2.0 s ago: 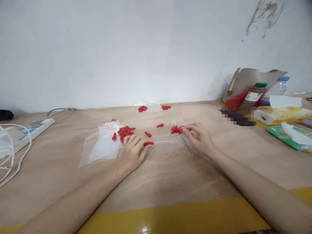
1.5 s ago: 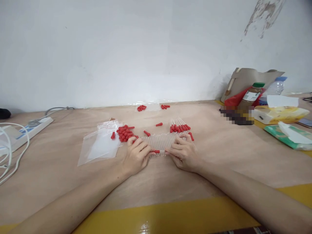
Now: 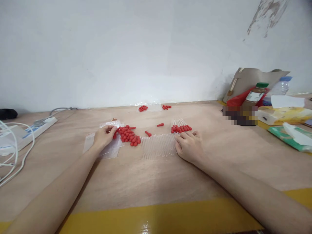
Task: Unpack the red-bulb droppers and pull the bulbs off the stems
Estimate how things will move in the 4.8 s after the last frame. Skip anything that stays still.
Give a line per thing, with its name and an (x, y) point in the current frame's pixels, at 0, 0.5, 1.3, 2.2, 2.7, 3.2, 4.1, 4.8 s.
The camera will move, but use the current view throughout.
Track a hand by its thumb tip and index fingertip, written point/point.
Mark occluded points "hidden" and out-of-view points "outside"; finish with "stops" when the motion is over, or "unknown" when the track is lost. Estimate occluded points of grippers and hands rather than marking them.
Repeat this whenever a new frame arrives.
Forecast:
red rubber bulb: (173, 131) (173, 131) (169, 127) (156, 150) (144, 148) (114, 123) hidden hidden
clear glass dropper stem: hidden hidden (176, 120) (163, 150) (170, 140) (185, 133) hidden hidden
red rubber bulb: hidden hidden (170, 130) (170, 130) (170, 130) (170, 130) (170, 130) (165, 123)
clear glass dropper stem: hidden hidden hidden (170, 123) (170, 123) (170, 123) (170, 123) (170, 116)
left hand: (116, 128)/(116, 129) (133, 127)/(132, 129) (168, 127)/(166, 129) (157, 152)/(158, 149) (144, 148)/(147, 149) (115, 124)/(115, 122) (121, 122)/(121, 121) (166, 125)/(163, 128)
right hand: (179, 141)/(179, 142) (188, 130)/(187, 134) (191, 126)/(189, 126) (167, 150)/(166, 150) (177, 143)/(176, 145) (190, 136)/(186, 135) (189, 129)/(190, 135) (192, 127)/(191, 129)

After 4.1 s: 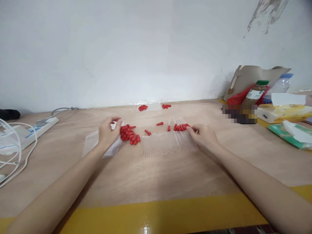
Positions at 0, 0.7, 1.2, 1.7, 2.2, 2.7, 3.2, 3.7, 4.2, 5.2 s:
red rubber bulb: (169, 129) (165, 122) (151, 150) (154, 152) (144, 152) (109, 124) (113, 129) hidden hidden hidden
clear glass dropper stem: (170, 122) (169, 115) (160, 148) (160, 152) (168, 144) (183, 132) (177, 140) hidden hidden hidden
red rubber bulb: hidden hidden hidden hidden hidden hidden (175, 128) (175, 128) (177, 126) (153, 147)
left hand: (121, 121)/(121, 120) (165, 124)/(162, 127) (149, 151)/(148, 151) (155, 153)/(155, 151) (143, 151)/(146, 151) (109, 125)/(107, 123) (114, 125)/(114, 127) (132, 125)/(132, 125) (182, 124)/(175, 127) (153, 150)/(152, 147)
right hand: (188, 128)/(189, 133) (191, 126)/(190, 127) (168, 150)/(162, 145) (166, 151)/(164, 152) (174, 146)/(172, 147) (189, 134)/(184, 133) (180, 139)/(179, 137) (185, 131)/(186, 137) (193, 126)/(191, 129) (166, 148)/(163, 146)

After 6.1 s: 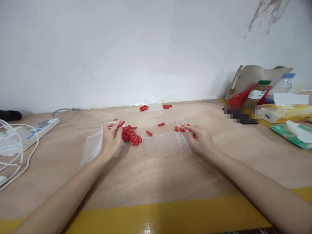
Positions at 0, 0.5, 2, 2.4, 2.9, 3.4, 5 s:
clear glass dropper stem: (181, 126) (176, 138) hidden hidden hidden hidden hidden
red rubber bulb: (176, 129) (176, 129) hidden (155, 132) (156, 148) (158, 151) (115, 129)
clear glass dropper stem: (176, 122) (176, 122) hidden (167, 127) (165, 147) (165, 151) (173, 141)
left hand: (121, 128)/(124, 123) (121, 127)/(118, 126) (180, 125)/(177, 126) (152, 135)/(152, 134) (152, 150)/(153, 149) (158, 151)/(158, 151) (114, 124)/(115, 124)
right hand: (185, 131)/(181, 129) (178, 137)/(177, 139) (196, 126)/(195, 129) (185, 131)/(188, 116) (169, 148)/(165, 144) (170, 149)/(167, 150) (167, 148)/(171, 142)

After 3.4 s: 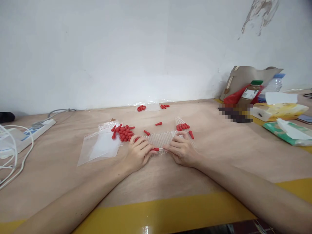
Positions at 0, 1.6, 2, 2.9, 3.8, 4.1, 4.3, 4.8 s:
red rubber bulb: (155, 150) (112, 130) hidden hidden hidden hidden hidden hidden
clear glass dropper stem: (162, 150) (170, 140) hidden hidden hidden hidden hidden hidden
red rubber bulb: (178, 128) (178, 128) (178, 128) (168, 118) (156, 149) (156, 153) (155, 152) (133, 139)
clear glass dropper stem: hidden hidden (176, 121) (170, 109) (162, 149) (161, 152) (162, 153) (170, 128)
left hand: (156, 150)/(155, 150) (111, 124)/(112, 124) (144, 127)/(144, 127) (169, 117)/(166, 121) (156, 151)/(157, 148) (155, 152)/(155, 154) (151, 152)/(152, 154) unknown
right hand: (167, 148)/(165, 149) (164, 147)/(168, 141) (190, 123)/(189, 126) (189, 124)/(189, 122) (165, 148)/(164, 149) (166, 151)/(166, 153) (169, 148)/(168, 151) (175, 131)/(171, 131)

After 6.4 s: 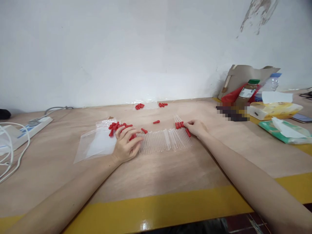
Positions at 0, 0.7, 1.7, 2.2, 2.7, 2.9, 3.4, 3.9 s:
red rubber bulb: (183, 124) (160, 141) (175, 133) (187, 126) (185, 131) (185, 131) (185, 131) hidden
clear glass dropper stem: (179, 118) (153, 142) (139, 136) (138, 136) (139, 144) hidden hidden hidden
glass dropper with red bulb: hidden hidden (184, 124) (184, 124) (184, 124) (184, 124) (184, 125) (172, 130)
left hand: (139, 140)/(143, 140) (147, 143)/(153, 140) (135, 140)/(140, 138) (136, 139)/(142, 135) (146, 152)/(146, 144) (147, 156)/(147, 143) (140, 153)/(147, 145) (139, 142)/(139, 132)
right hand: (184, 123)/(186, 126) (164, 141)/(164, 142) (173, 133)/(173, 135) (187, 129)/(187, 128) (188, 126)/(189, 127) (187, 124)/(189, 125) (183, 124)/(187, 126) (173, 131)/(171, 129)

